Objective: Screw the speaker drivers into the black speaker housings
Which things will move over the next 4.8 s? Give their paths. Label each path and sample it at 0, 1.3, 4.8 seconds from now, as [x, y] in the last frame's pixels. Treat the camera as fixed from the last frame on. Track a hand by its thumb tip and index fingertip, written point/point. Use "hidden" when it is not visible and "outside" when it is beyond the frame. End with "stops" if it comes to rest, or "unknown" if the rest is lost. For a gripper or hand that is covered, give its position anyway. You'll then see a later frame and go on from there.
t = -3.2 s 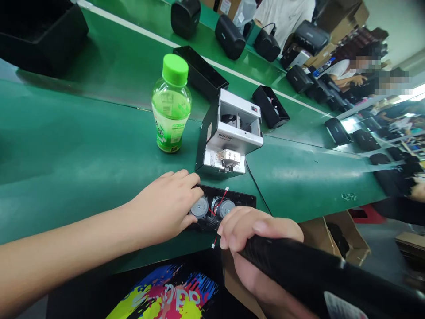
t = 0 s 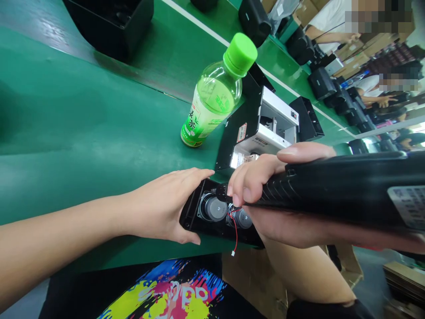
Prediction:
black electric screwdriver: [339, 189] hidden outside
left hand: [197, 241]/[218, 176] [194, 238]/[213, 175] [183, 220]/[203, 171]

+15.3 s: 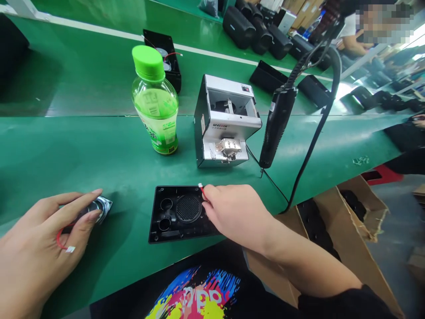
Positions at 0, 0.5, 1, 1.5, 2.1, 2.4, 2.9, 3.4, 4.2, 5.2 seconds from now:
round silver speaker driver with red wire: [218, 204] [221, 208] [221, 207] [222, 206] [222, 205] [222, 204] [222, 203] [222, 204] [222, 204] [227, 205]
right hand: [206, 202]/[209, 205] [223, 215]/[218, 212] [222, 222]/[214, 211] [225, 218]/[216, 212] [225, 214]/[215, 212] [227, 212]/[217, 212] [225, 212]/[217, 211] [224, 213]/[216, 211] [223, 214]/[215, 209] [268, 136]/[286, 106]

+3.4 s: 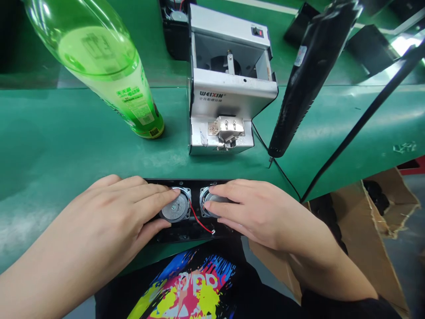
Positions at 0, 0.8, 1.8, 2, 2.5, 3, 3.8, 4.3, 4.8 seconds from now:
black electric screwdriver: [307, 82] [307, 82] [307, 82] [293, 88] hidden hidden hidden outside hidden
left hand: [166, 216]/[174, 201] [164, 211]/[175, 199] [194, 213]/[201, 203] [213, 211]/[217, 204] [211, 209]/[210, 205] [210, 211]/[212, 208] [210, 213]/[211, 207] [211, 209]/[210, 212] [212, 208]/[209, 212]
right hand: [216, 213]/[208, 208] [215, 213]/[207, 206] [286, 111]/[325, 57] [287, 95]/[284, 76] unknown

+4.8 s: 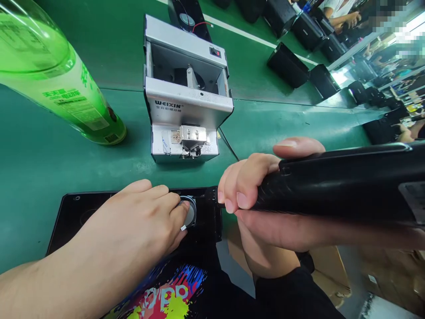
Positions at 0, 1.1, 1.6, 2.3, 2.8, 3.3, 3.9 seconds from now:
left hand: [178, 218]/[175, 223] [177, 219]/[172, 221] [182, 219]/[176, 219] stops

